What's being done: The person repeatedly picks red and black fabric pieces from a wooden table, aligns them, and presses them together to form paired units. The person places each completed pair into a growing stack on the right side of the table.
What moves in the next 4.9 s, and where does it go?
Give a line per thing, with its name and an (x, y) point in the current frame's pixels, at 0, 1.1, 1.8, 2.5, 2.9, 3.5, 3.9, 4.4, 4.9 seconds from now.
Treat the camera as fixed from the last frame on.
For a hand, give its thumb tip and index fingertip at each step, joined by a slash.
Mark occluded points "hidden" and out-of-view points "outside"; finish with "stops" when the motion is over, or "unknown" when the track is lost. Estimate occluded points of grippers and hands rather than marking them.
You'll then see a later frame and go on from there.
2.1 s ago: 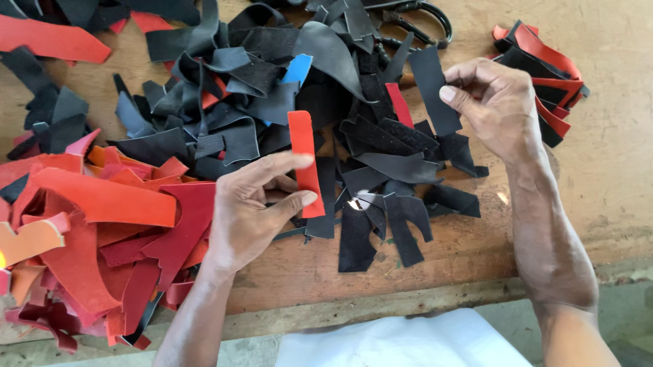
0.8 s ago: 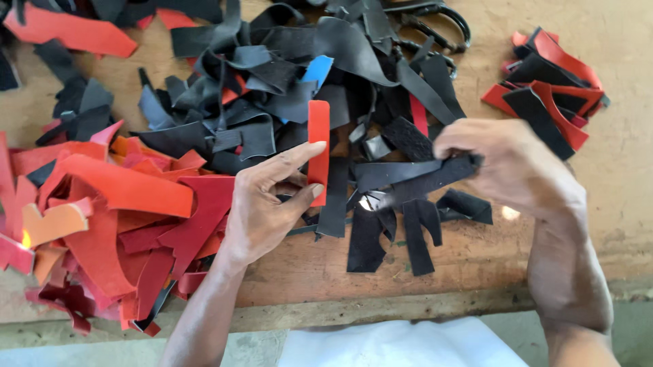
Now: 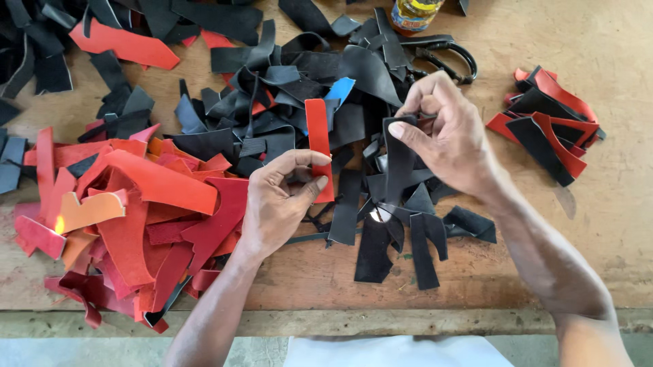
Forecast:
red rectangular strip: (319, 150) (327, 154) (332, 149) (345, 173) (455, 163) (542, 144) hidden hidden hidden
long black strip: (398, 161) (346, 170) (385, 130) (364, 174) (464, 180) (539, 156) (526, 146) (523, 138) (531, 134)
left hand: (325, 181)/(327, 161) (330, 195)/(331, 149) (318, 175)/(322, 148) (337, 189)/(336, 165) (358, 198)/(354, 160) (362, 204)/(362, 174) (365, 206)/(367, 169) (367, 208)/(370, 183) (350, 189)/(351, 170)
right hand: (392, 127)/(403, 106) (350, 158)/(357, 93) (378, 125)/(380, 98) (350, 185)/(355, 161) (484, 189)/(476, 169) (529, 171)/(561, 140) (525, 148)/(535, 116) (522, 141)/(529, 105) (521, 138)/(544, 95)

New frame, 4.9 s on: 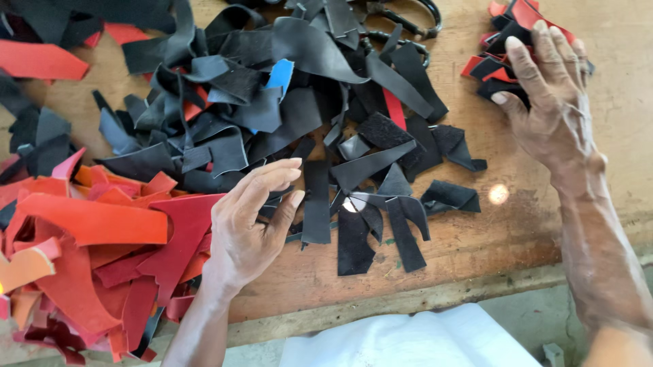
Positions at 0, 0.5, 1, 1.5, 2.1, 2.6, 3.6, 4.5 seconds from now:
long black strip: (500, 92) (505, 114) stops
crimson triangular piece: (182, 234) (182, 234) (182, 234) (207, 151) (207, 149) (149, 155) (206, 132) (243, 140)
black tapered piece: hidden hidden hidden hidden hidden hidden (291, 122) (285, 146)
black rectangular strip: (316, 202) (316, 202) (316, 202) (316, 202) (316, 202) (321, 198) (339, 192) (339, 192)
left hand: (298, 194)/(292, 174) (321, 237)/(324, 228) (305, 232)/(306, 215) (251, 203)/(231, 193) (218, 173)/(217, 149) (141, 176)/(140, 157) (178, 147)/(191, 130) (206, 149)/(224, 135)
right hand: (489, 98)/(511, 43) (391, 170)/(384, 141) (214, 219)/(203, 193) (202, 150)/(204, 143) (326, 215)/(285, 209) (326, 216)/(325, 202) (327, 141)/(323, 128) (318, 176)/(315, 167)

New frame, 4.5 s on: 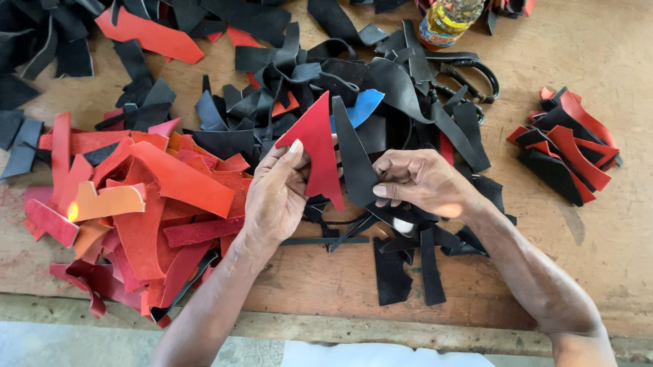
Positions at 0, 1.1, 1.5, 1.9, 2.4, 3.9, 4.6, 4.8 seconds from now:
crimson triangular piece: (316, 146) (275, 129) (302, 139) (303, 138) (307, 144) (581, 170) (544, 153) (544, 153)
black tapered piece: (354, 158) (365, 135) (340, 148) (340, 149) (344, 156) (550, 182) (540, 167) (561, 175)
left hand: (295, 143)/(312, 136) (285, 135)/(287, 116) (311, 154)/(309, 140) (319, 159)/(314, 145) (328, 165)/(320, 151) (383, 219)/(388, 185) (352, 186)/(349, 162) (359, 189)/(356, 167)
right hand: (377, 190)/(375, 182) (393, 154)/(389, 127) (360, 177)/(355, 169) (357, 177)/(352, 171) (359, 176)/(354, 165) (564, 197)/(588, 191) (538, 169)/(559, 153) (474, 173)/(476, 161)

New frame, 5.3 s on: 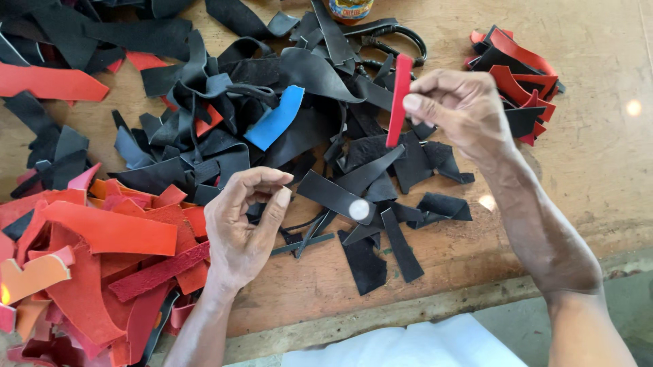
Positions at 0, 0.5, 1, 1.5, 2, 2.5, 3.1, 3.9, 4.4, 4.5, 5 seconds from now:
narrow crimson strip: (399, 101) (381, 128) (316, 127) (192, 39) stops
red tapered strip: (208, 120) (208, 120) (208, 120) (200, 111) (281, 156) (269, 184) (289, 192) (285, 188) (299, 173) stops
black rectangular strip: (336, 198) (336, 198) (336, 198) (336, 198) (336, 198) (336, 198) (341, 206) (352, 175) (354, 169) (355, 168) (372, 151)
left hand: (285, 192)/(280, 175) (307, 215)/(311, 205) (312, 231)/(315, 220) (299, 213)/(295, 207) (268, 183)/(256, 142) (244, 168)/(259, 161) (270, 182)/(275, 160) (272, 192)/(260, 188) (287, 180)/(285, 170) (297, 176)/(289, 166) (303, 177)/(298, 160)
right hand: (409, 103)/(407, 97) (386, 131)/(389, 127) (348, 143)/(329, 137) (204, 118)/(206, 113) (321, 192)/(304, 184) (398, 123)/(391, 125) (345, 219)/(343, 180) (363, 179)/(358, 173) (364, 176)/(360, 168) (365, 176)/(361, 167) (382, 168)/(377, 148)

